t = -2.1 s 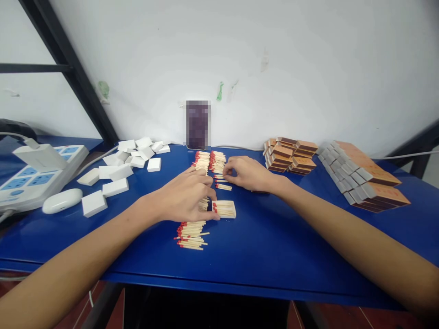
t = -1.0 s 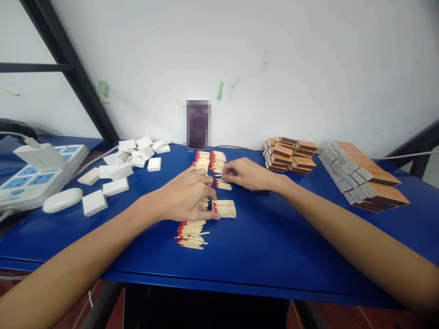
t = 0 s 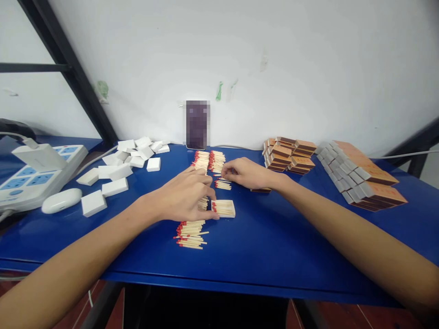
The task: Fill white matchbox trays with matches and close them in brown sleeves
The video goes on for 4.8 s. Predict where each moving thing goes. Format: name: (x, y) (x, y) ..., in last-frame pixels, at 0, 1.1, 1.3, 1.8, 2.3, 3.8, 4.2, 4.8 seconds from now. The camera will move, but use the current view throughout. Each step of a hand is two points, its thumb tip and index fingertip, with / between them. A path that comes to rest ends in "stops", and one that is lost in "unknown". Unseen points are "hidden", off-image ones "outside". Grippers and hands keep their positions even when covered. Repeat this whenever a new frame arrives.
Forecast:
small bunch of red-tipped matches: (223, 185) (222, 188) (222, 187) (224, 187) (223, 187) (227, 191) (222, 202) (223, 204)
right hand: (227, 176)/(225, 181) (224, 191)/(224, 190) (224, 190)/(225, 191) (226, 190)/(225, 191) (227, 190)/(227, 192) (233, 195)/(230, 194) (226, 209)/(222, 208) (227, 210)/(221, 207)

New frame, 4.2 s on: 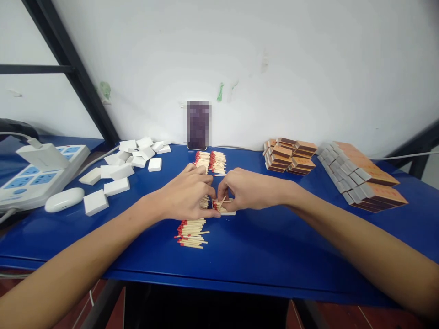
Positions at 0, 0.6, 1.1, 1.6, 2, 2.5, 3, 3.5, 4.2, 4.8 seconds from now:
right hand: (226, 209)/(222, 208) (227, 210)/(221, 207) (227, 203)/(220, 209) (229, 196)/(231, 201) (238, 189)/(229, 194) (239, 205)/(233, 208) (233, 198)/(235, 199) (237, 200)/(237, 203) (226, 174)/(224, 174) (223, 175)/(220, 173)

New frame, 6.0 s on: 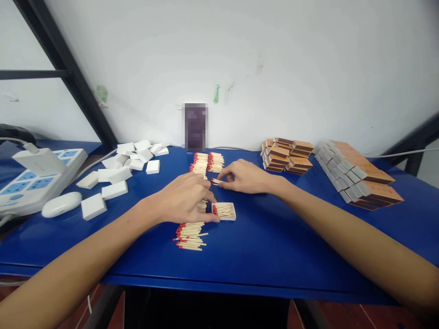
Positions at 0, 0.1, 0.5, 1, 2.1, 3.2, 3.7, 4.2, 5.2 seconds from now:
right hand: (220, 184)/(219, 184) (220, 184)/(220, 184) (219, 179)/(220, 182) (219, 180)/(221, 182) (219, 181)/(220, 184) (223, 175)/(220, 177) (220, 175)/(216, 175) (215, 175)/(215, 178) (223, 171)/(220, 179)

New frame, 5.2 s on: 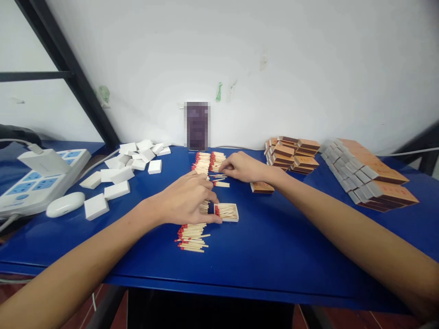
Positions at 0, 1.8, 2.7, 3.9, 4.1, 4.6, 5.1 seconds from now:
small bunch of red-tipped matches: (222, 185) (222, 185) (222, 185) (220, 183) (221, 184) (228, 186) (224, 203)
right hand: (226, 171)/(222, 179) (221, 176)/(222, 180) (224, 178)/(225, 182) (225, 188)/(227, 187) (226, 188)/(227, 187) (237, 193)/(236, 191) (235, 206)/(232, 208)

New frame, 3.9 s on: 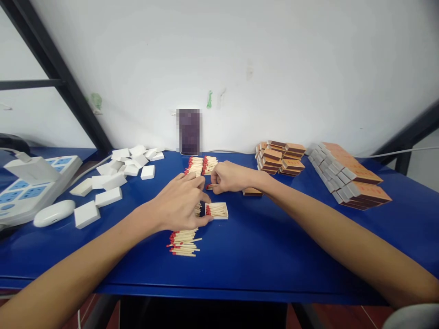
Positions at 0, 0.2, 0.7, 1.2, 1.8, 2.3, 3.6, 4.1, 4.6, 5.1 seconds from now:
small bunch of red-tipped matches: (212, 187) (213, 188) (219, 191) (215, 207) hidden hidden hidden hidden hidden hidden
left hand: (212, 219)/(209, 207) (213, 219)/(209, 206) (213, 218)/(208, 205) (214, 219)/(208, 207) (214, 218)/(210, 207) (207, 214)/(209, 207) (222, 222)/(208, 210) (227, 226)/(208, 211) (218, 220)/(209, 210) (216, 223)/(210, 211)
right hand: (216, 192)/(219, 191) (218, 193)/(218, 192) (227, 198)/(226, 196) (225, 211)/(222, 212) (228, 204)/(220, 206) (229, 200)/(226, 207) (227, 207)/(227, 209) (222, 214)/(221, 207) (218, 214)/(223, 211) (223, 214)/(224, 208)

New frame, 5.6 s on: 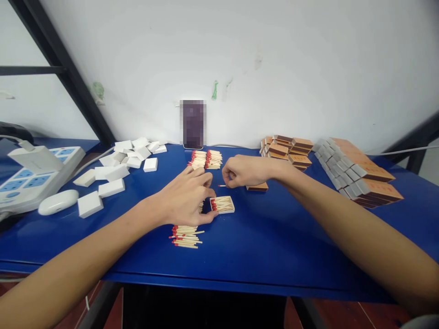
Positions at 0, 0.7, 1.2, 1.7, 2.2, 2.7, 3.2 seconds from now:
small bunch of red-tipped matches: hidden hidden (213, 168) (213, 173) (215, 179) stops
left hand: (218, 213)/(211, 202) (222, 214)/(223, 196) (219, 211)/(227, 208) (222, 214)/(218, 197) (218, 214)/(211, 200) stops
right hand: (232, 186)/(232, 189) (227, 176)/(226, 177) (218, 169)/(215, 167) (219, 173)/(218, 175) (222, 179)/(223, 179) (222, 180)/(222, 182) (222, 181)/(221, 184)

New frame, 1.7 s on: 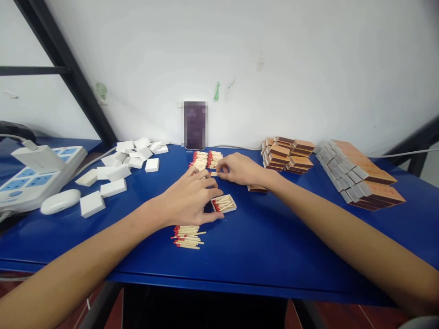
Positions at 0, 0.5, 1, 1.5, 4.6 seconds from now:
left hand: (224, 215)/(220, 198) (219, 215)/(212, 201) (220, 216)/(213, 202) (221, 216)/(213, 202) (213, 178)/(212, 183)
right hand: (220, 174)/(220, 176) (223, 181)/(224, 180) (224, 182)/(223, 183) stops

